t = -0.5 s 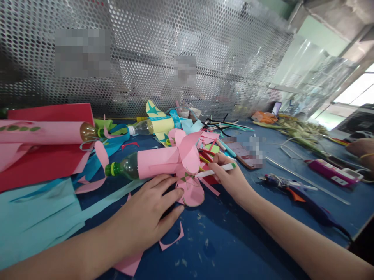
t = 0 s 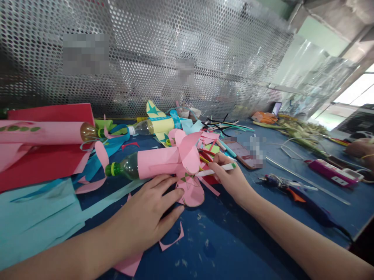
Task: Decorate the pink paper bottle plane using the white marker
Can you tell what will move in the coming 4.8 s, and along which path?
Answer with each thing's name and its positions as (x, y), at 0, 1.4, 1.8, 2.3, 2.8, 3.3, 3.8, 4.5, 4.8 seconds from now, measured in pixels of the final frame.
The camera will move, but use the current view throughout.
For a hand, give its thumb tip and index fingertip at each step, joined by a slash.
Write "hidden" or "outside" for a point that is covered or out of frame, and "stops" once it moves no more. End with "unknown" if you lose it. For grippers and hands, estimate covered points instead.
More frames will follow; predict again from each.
white marker with green end: (216, 170) (215, 171) (211, 173) (208, 173) stops
right hand: (208, 164)/(218, 171) (208, 164)/(219, 171) (203, 163)/(210, 171) (199, 168)/(208, 170) (201, 165)/(210, 170) (201, 166)/(210, 169) (200, 166)/(210, 169) stops

